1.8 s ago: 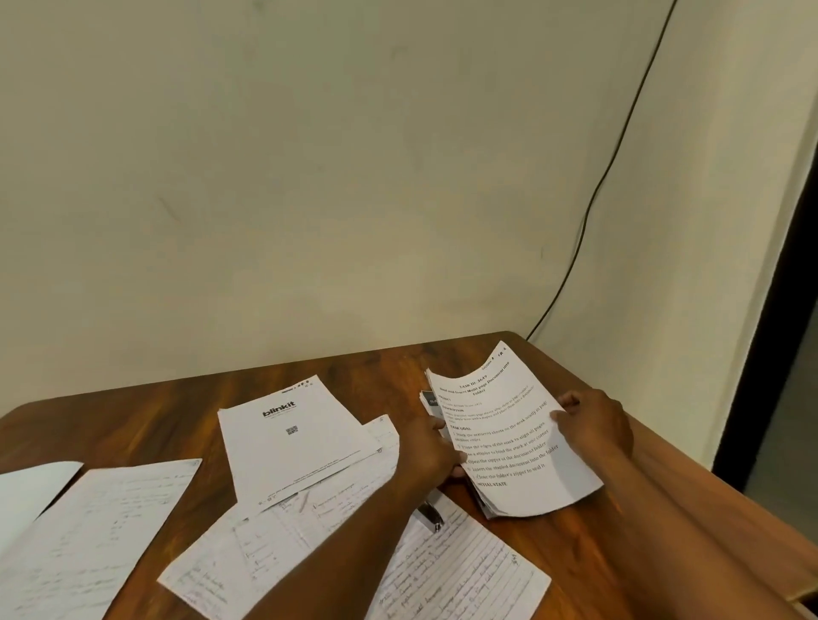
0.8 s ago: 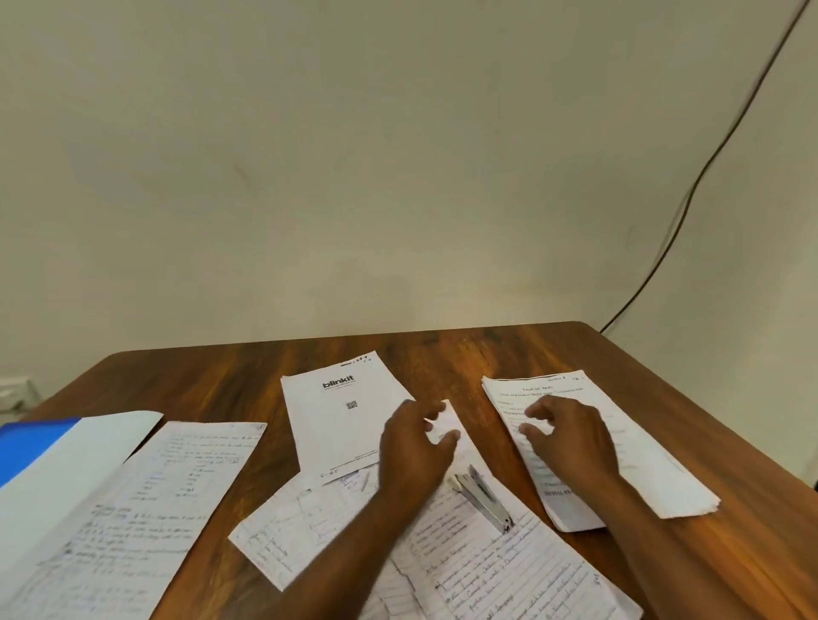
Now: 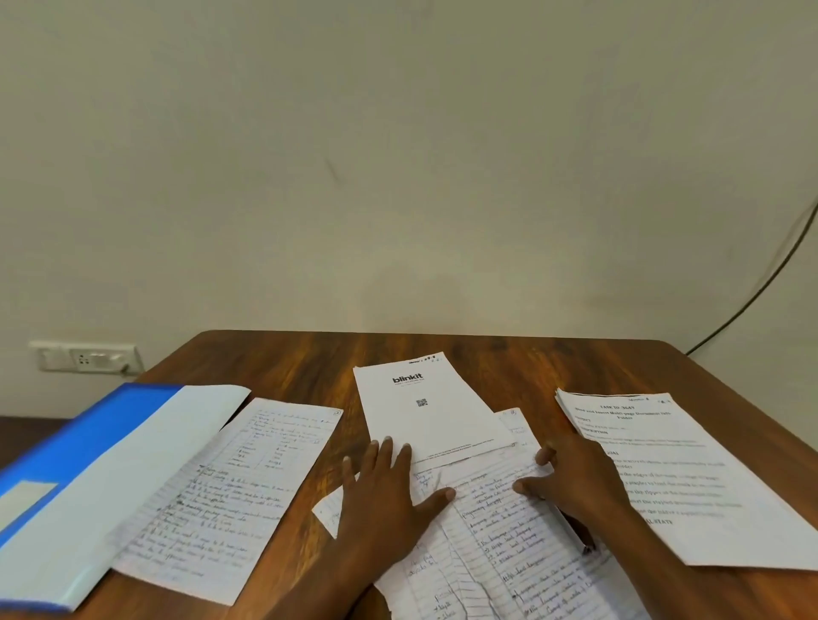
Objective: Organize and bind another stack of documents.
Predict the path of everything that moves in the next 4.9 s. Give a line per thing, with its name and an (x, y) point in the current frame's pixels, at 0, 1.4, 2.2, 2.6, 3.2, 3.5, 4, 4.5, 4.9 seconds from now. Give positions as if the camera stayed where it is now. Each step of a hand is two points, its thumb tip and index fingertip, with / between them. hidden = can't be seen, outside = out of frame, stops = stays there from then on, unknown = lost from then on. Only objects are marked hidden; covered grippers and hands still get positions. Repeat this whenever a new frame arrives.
printed document headed TASK ID 3649: (671, 476) (671, 476) (702, 476) (630, 471) (560, 485) (535, 485) (427, 482) stops
white sheet with blinkit logo: (424, 412) (424, 412) (424, 412) (424, 412) (424, 412) (424, 412) (424, 412) (424, 412) (415, 367)
left hand: (451, 484)/(409, 437) (513, 487)/(481, 436) (583, 484)/(573, 464) (565, 463)/(554, 445) (479, 471)/(487, 452) (462, 471)/(465, 455) (367, 430)/(369, 419) (368, 426)/(369, 414) (365, 425)/(365, 413)
right hand: (512, 485)/(539, 461) (614, 451)/(644, 440) (599, 468)/(620, 482) (554, 486)/(566, 494) (625, 437)/(638, 421) (594, 430)/(602, 417) (500, 413)/(500, 414) (483, 425)/(506, 414) (492, 416)/(497, 413)

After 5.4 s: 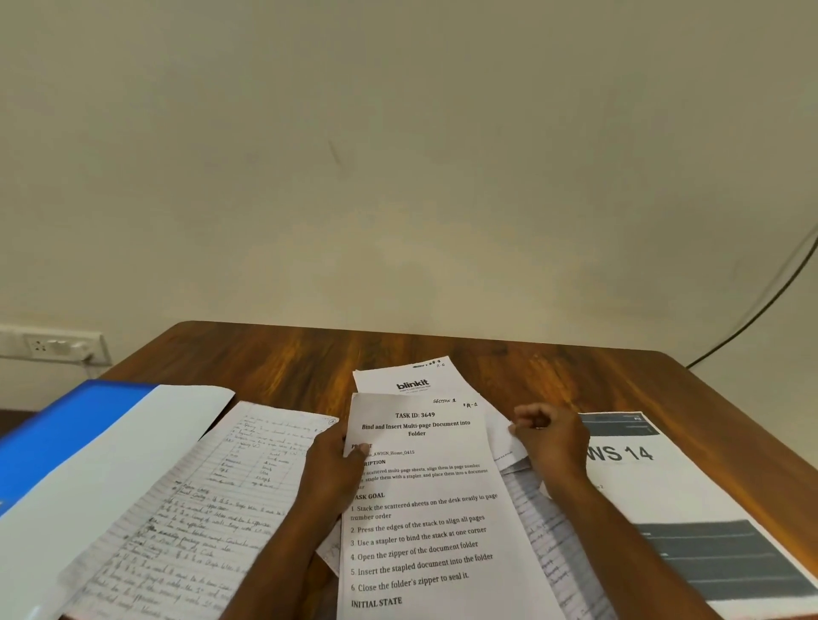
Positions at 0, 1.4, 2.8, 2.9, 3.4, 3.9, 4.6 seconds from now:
printed document headed TASK ID 3649: (428, 505) (427, 500) (430, 489) (425, 488) (422, 488) (422, 499) (422, 488)
white sheet with blinkit logo: (432, 387) (484, 429) (486, 418) (496, 420) (528, 450) (566, 504) (548, 461)
printed task sheet about rack organization: hidden (404, 376) (433, 338) (440, 338) (476, 338) (556, 513) (556, 513)
right hand: (511, 426)/(515, 414) (521, 486)/(519, 479) (490, 406)/(497, 404) (501, 408)/(509, 408) (538, 417)/(555, 432) (530, 442)/(560, 429) (528, 396)/(528, 394)

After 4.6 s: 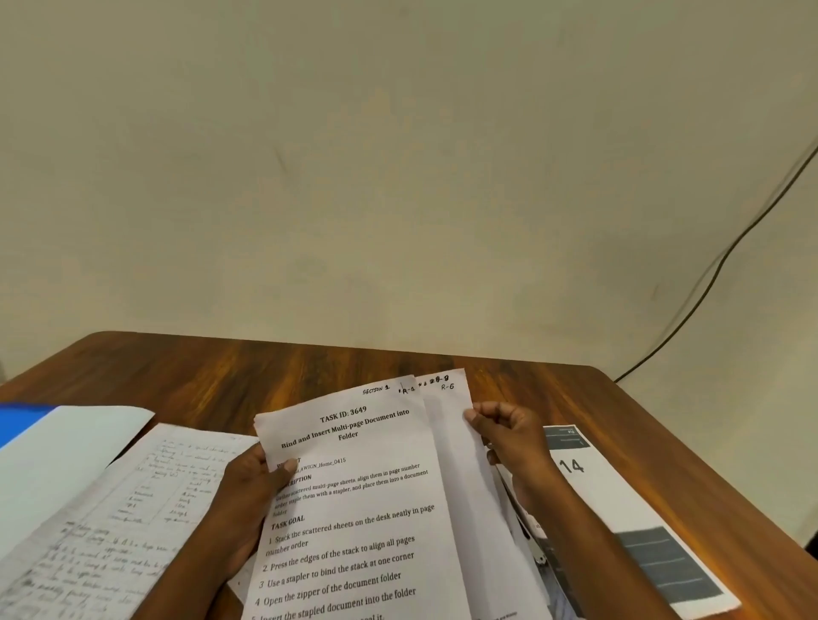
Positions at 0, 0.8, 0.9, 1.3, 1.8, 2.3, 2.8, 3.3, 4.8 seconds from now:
printed document headed TASK ID 3649: (358, 514) (362, 514) (360, 515) (363, 511) (369, 513) (367, 517) (369, 509) (383, 505) (397, 469)
white sheet with blinkit logo: (470, 492) (463, 532) (458, 512) (486, 607) hidden hidden hidden hidden hidden
printed task sheet about rack organization: (482, 541) (482, 541) (482, 541) (482, 541) (483, 504) (477, 480) (453, 472) hidden hidden
left hand: (295, 467)/(300, 450) (299, 459)/(303, 452) (296, 458)/(300, 447) (296, 453)/(272, 427) (293, 456)/(292, 446) (293, 458)/(296, 446) (298, 456)/(299, 439) (310, 452)/(302, 429) (352, 453)/(351, 438)
right hand: (468, 414)/(468, 411) (431, 418)/(429, 419) (431, 415)/(430, 414) (469, 416)/(470, 427) (459, 439)/(467, 435) (474, 412)/(471, 418) (451, 423)/(441, 424) (427, 434)/(427, 429) (456, 408)/(459, 388)

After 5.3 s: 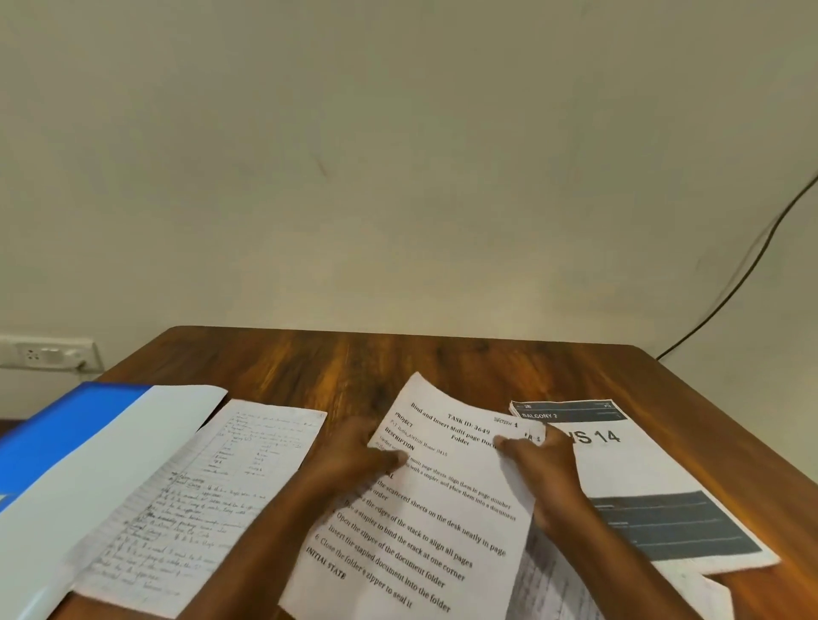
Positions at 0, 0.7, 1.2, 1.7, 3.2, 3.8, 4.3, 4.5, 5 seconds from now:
printed document headed TASK ID 3649: (428, 511) (410, 526) (405, 536) (381, 539) stops
small silver stapler: hidden hidden hidden (531, 473) (504, 477) (496, 475) (498, 474) stops
left hand: (407, 456)/(408, 445) (386, 415)/(385, 413) (447, 443)/(437, 400) (471, 446)/(475, 444) (475, 450)/(479, 444) (472, 449)/(479, 445) (473, 447)/(482, 440) (469, 449)/(481, 439) (463, 448)/(478, 438)
right hand: (489, 444)/(498, 427) (502, 464)/(509, 461) (493, 458)/(497, 456) (517, 479)/(535, 461) (497, 494)/(493, 469) (484, 484)/(485, 470) (484, 482)/(485, 464) (483, 479)/(487, 469) (489, 487)/(496, 463)

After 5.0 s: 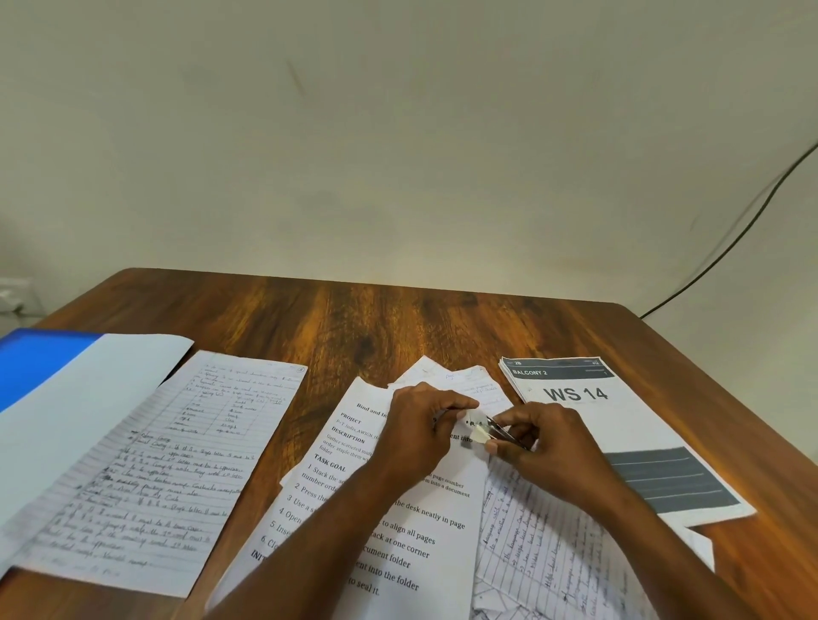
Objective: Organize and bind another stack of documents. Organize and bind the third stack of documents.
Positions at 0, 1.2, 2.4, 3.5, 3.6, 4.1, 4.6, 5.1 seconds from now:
printed document headed TASK ID 3649: (373, 505) (449, 472) (613, 428) (614, 435) stops
small silver stapler: (498, 433) hidden (547, 476) (547, 476) (547, 476) (515, 452) (576, 433) (592, 449)
handwritten lined sheet numbered 1: (556, 543) (556, 543) (556, 543) (556, 543) (556, 543) (556, 543) (518, 522) (474, 493)
left hand: (455, 407)/(472, 396) (416, 355)/(357, 302) (551, 414)/(548, 395) (496, 430)/(460, 376) (483, 448)/(435, 387) (483, 493)/(433, 431) (420, 477)/(401, 451) (368, 422)/(375, 408)
right hand: (482, 446)/(489, 421) (491, 415)/(492, 428) (681, 437)/(691, 426) (618, 448)/(631, 430) (563, 467)/(577, 443) (503, 461)/(522, 457) (567, 438)/(596, 448) (478, 426)/(492, 412)

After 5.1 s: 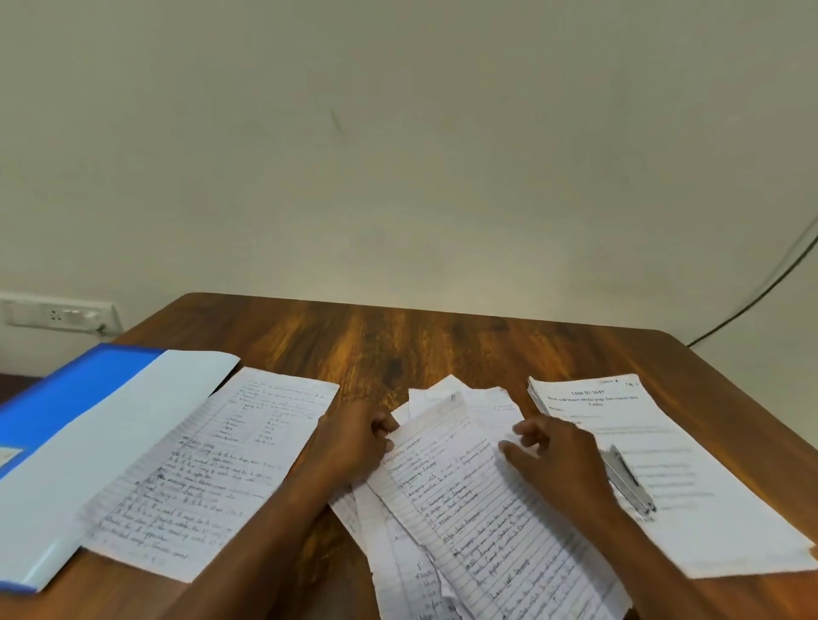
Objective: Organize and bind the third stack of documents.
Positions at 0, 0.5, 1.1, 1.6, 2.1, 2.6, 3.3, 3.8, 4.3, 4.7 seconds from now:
handwritten lined sheet numbered 1: (498, 518) (457, 489) (452, 493) (452, 490) (450, 496) (444, 496) (456, 486) (454, 476) (453, 466) (452, 468)
handwritten lined sheet numbered 2: (488, 409) (488, 409) (488, 409) (512, 466) (504, 452) (507, 479) (521, 495) (481, 390) hidden hidden
left hand: (391, 437)/(399, 424) (381, 410)/(387, 394) (403, 408)/(407, 390) (402, 411)/(410, 404) (403, 411)/(408, 407) (403, 408)/(410, 402) (423, 397)/(428, 382) (414, 384)/(414, 364) (421, 378)/(422, 360) (421, 380)/(421, 361)
right hand: (499, 447)/(514, 433) (445, 406)/(461, 428) (438, 410)/(461, 434) (480, 411)/(517, 383) (500, 389)/(505, 393) (459, 399)/(456, 390) (459, 400)/(459, 395) (460, 389)/(457, 389) (479, 381)/(469, 382) (465, 392)/(463, 386)

